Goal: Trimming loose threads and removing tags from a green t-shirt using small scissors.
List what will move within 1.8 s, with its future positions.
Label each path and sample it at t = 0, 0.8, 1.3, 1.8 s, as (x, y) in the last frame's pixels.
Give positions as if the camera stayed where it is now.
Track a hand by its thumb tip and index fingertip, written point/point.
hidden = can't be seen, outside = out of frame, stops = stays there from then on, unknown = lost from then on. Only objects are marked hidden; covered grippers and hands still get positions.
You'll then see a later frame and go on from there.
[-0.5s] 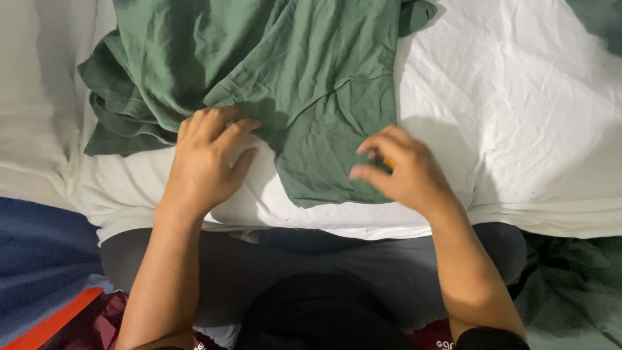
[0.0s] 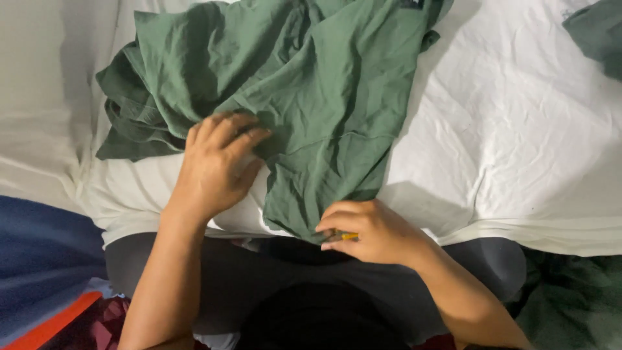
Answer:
green t-shirt: (311, 102) (297, 85) (311, 109) (329, 117)
small yellow scissors: (342, 236) (391, 124) (393, 119) (431, 120)
left hand: (259, 160)/(262, 143) (297, 161)/(291, 139) (335, 217)/(336, 211) (320, 122)/(318, 105)
right hand: (329, 239)/(320, 229) (373, 127)/(382, 109) (375, 124)/(384, 97) (415, 125)/(428, 105)

